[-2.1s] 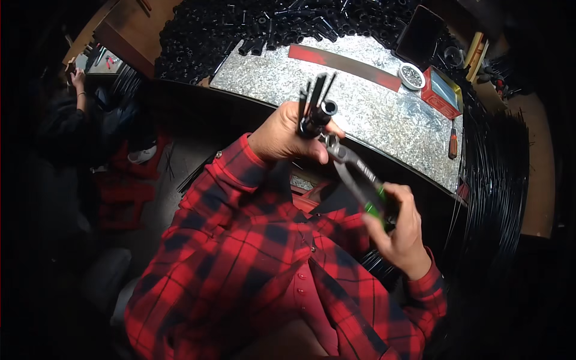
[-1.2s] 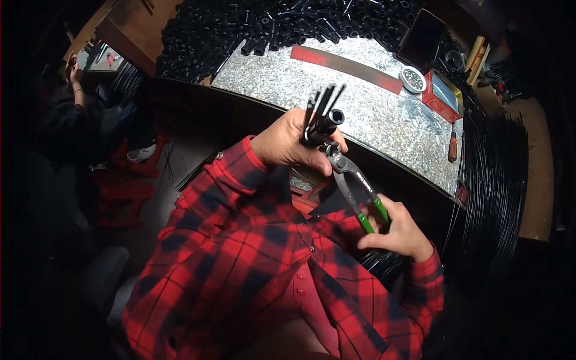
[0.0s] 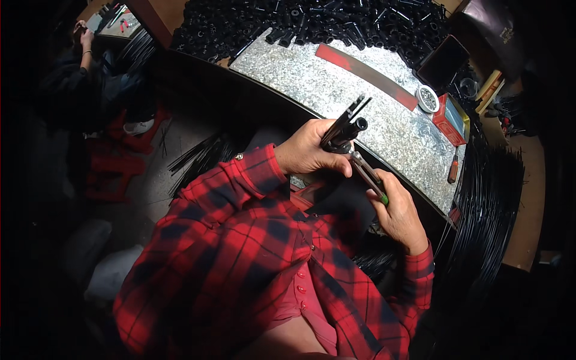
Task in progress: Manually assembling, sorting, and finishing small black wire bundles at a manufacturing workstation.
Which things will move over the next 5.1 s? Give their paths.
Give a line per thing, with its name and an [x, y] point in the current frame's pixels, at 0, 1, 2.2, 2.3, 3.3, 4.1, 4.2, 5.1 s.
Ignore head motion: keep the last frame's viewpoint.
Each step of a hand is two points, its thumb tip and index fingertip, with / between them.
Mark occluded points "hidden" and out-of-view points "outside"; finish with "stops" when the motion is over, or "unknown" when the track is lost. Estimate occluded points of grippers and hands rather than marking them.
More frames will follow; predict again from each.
bundle of black umbrella ribs: [337, 138] [324, 130] [324, 139] [324, 139] [316, 130] [321, 148] [320, 149] [304, 146]
green-handled pincers: [370, 178] [369, 164] [417, 86] [416, 84] [400, 123] [379, 152] [379, 152] [359, 132]
left hand: [351, 178]/[349, 152] [345, 160]/[344, 138] [341, 167]/[345, 131] [341, 167]/[345, 131] [336, 161]/[340, 120] [342, 184]/[347, 133] [343, 184]/[348, 133] [325, 184]/[341, 132]
right hand: [374, 196]/[375, 173] [376, 176]/[383, 171] [430, 100]/[431, 100] [429, 101]/[430, 100] [360, 136]/[358, 133] [336, 161]/[334, 157] [336, 161]/[335, 157] [318, 165]/[324, 154]

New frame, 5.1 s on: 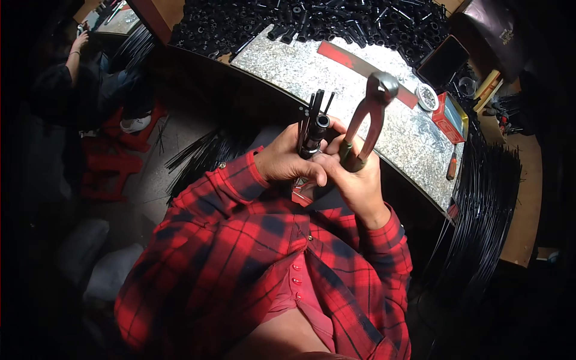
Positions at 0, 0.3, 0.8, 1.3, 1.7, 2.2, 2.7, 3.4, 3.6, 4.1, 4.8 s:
bundle of black umbrella ribs: [310, 144] [293, 133] [306, 132] [316, 136] [319, 141] [320, 144] [321, 147] [307, 148] [313, 155] [308, 158] [230, 78]
green-handled pincers: [364, 130] [352, 161] [358, 173] [363, 174] [367, 174] [367, 178] [365, 181] [363, 189] [363, 192] [350, 192] [399, 140]
left hand: [331, 181]/[346, 130] [312, 172]/[326, 126] [330, 175]/[335, 145] [339, 178]/[341, 148] [346, 177]/[341, 155] [349, 181]/[341, 158] [346, 186]/[340, 159] [329, 192]/[333, 149] [336, 194]/[337, 164] [333, 188]/[332, 168] [163, 50]/[246, 42]
right hand: [323, 163]/[328, 152] [353, 184]/[361, 150] [377, 185]/[377, 151] [376, 186]/[384, 151] [394, 184]/[394, 153] [390, 188]/[390, 156] [390, 198]/[386, 162] [388, 204]/[385, 172] [390, 210]/[384, 179] [377, 211]/[371, 179] [344, 191]/[352, 160]

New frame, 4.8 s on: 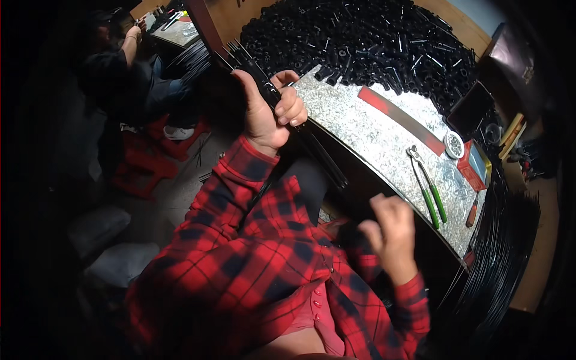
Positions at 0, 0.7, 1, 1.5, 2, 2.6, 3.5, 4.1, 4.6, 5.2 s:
bundle of black umbrella ribs: [284, 110] [384, 194] [360, 191] [389, 201] [397, 195] [393, 180] [403, 182] [391, 177] stops
round black plastic notch cap: hidden hidden hidden hidden hidden hidden [302, 65] [409, 106] [416, 114] [418, 119]
left hand: [229, 73]/[300, 80] [369, 182]/[378, 165] [388, 115]/[387, 86] [419, 171]/[426, 146] [422, 165]/[428, 159] [414, 144]/[421, 142] [298, 72]/[300, 68] [402, 107]/[413, 93] [406, 117]/[419, 102] [411, 125]/[427, 116]
right hand: [368, 228]/[379, 199] [365, 201]/[371, 198] [331, 211]/[338, 207] [402, 186]/[406, 190] [405, 184]/[407, 186] [405, 164]/[408, 149] [416, 165]/[421, 158] [403, 149]/[400, 145] unknown

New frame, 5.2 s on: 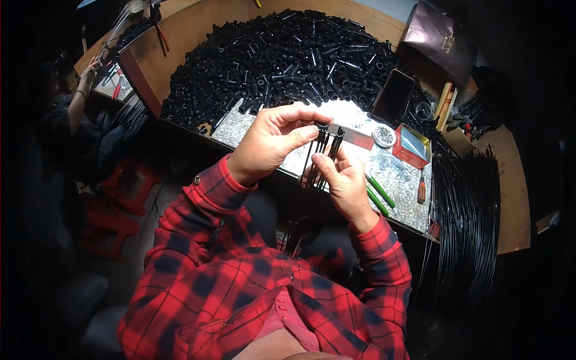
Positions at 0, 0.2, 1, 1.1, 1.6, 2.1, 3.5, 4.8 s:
bundle of black umbrella ribs: [312, 182] [309, 183] [307, 191] [306, 193] [316, 179] [295, 168] [281, 185] [283, 197]
green-handled pincers: [369, 187] [369, 187] [369, 187] [369, 187] [369, 187] [369, 187] [369, 187] [352, 185]
round black plastic notch cap: [320, 126] [321, 129] [321, 140] [320, 143] [330, 114] [298, 130] [274, 160] [286, 182]
left hand: [315, 133]/[329, 120] [311, 133]/[326, 123] [310, 144]/[329, 135] [307, 146]/[326, 137] [313, 122]/[325, 106] [294, 144]/[300, 125] [285, 167]/[286, 142] [307, 214]/[303, 172]
right hand: [316, 157]/[313, 155] [317, 157]/[311, 158] [319, 162]/[302, 169] [317, 165]/[300, 172] [318, 147]/[309, 146] [292, 158]/[294, 156] [280, 187]/[295, 183] [369, 184]/[378, 179]

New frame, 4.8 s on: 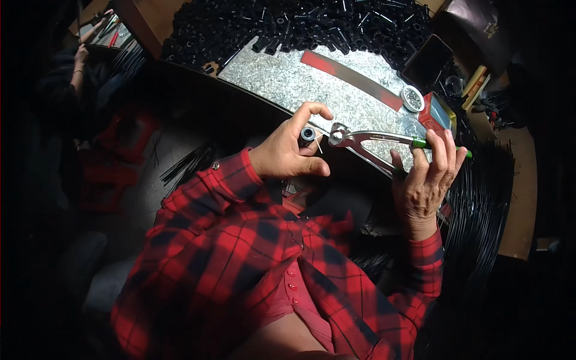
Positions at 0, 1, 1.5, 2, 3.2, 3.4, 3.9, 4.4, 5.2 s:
bundle of black umbrella ribs: [302, 151] [298, 157] [287, 172] [291, 173] [302, 172] [301, 170] [295, 180] [286, 178] [292, 175]
green-handled pincers: [389, 151] [361, 167] [322, 212] [324, 209] [341, 193] [342, 190] [410, 113] [402, 87] [401, 86]
round black plastic notch cap: [308, 134] [300, 141] [276, 163] [284, 162] [305, 160] [304, 159] [295, 173] [286, 174] [292, 171]
left hand: [331, 175]/[328, 124] [336, 169]/[317, 146] [294, 208]/[295, 174] [299, 204]/[304, 171] [324, 207]/[332, 155] [325, 205]/[330, 150] [316, 219]/[324, 153] [309, 218]/[319, 155] [313, 212]/[323, 153]
right hand: [401, 151]/[413, 149] [378, 174]/[394, 176] [325, 233]/[325, 220] [334, 242]/[334, 229] [348, 207]/[347, 193] [347, 200]/[354, 197] [415, 132]/[416, 124] [415, 101]/[417, 96] [415, 99]/[417, 96]

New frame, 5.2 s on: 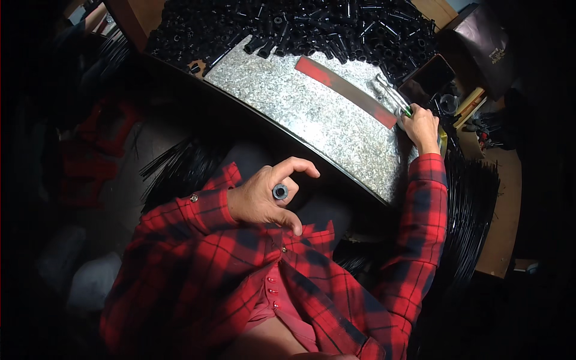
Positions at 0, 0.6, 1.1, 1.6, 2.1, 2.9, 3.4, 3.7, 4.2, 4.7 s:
bundle of black umbrella ribs: [280, 196] [296, 190] [294, 198] [294, 200] [288, 197] [288, 194] [281, 179] [283, 183] [288, 186] [279, 179]
green-handled pincers: [397, 100] [369, 181] [360, 198] [353, 212] [338, 208] [330, 195] [332, 205] stops
round black plastic notch cap: [280, 192] [297, 180] [296, 189] [296, 191] [290, 187] [290, 184] [282, 167] [284, 173] [290, 175] [280, 168]
left hand: [301, 236]/[314, 174] [322, 224]/[324, 153] [319, 226]/[326, 161] [321, 226]/[328, 164] [317, 228]/[322, 161] [314, 224]/[315, 153] [316, 216]/[309, 150] [319, 215]/[309, 155] [321, 212]/[311, 157] [309, 213]/[304, 148]
right hand: [409, 115]/[411, 111] [324, 183]/[322, 180] [312, 197]/[309, 192] [307, 207]/[310, 199] [300, 196]/[308, 191] [351, 211]/[351, 177] [349, 219]/[349, 184] [347, 216]/[351, 182] [359, 217]/[355, 185] [353, 221]/[349, 190]

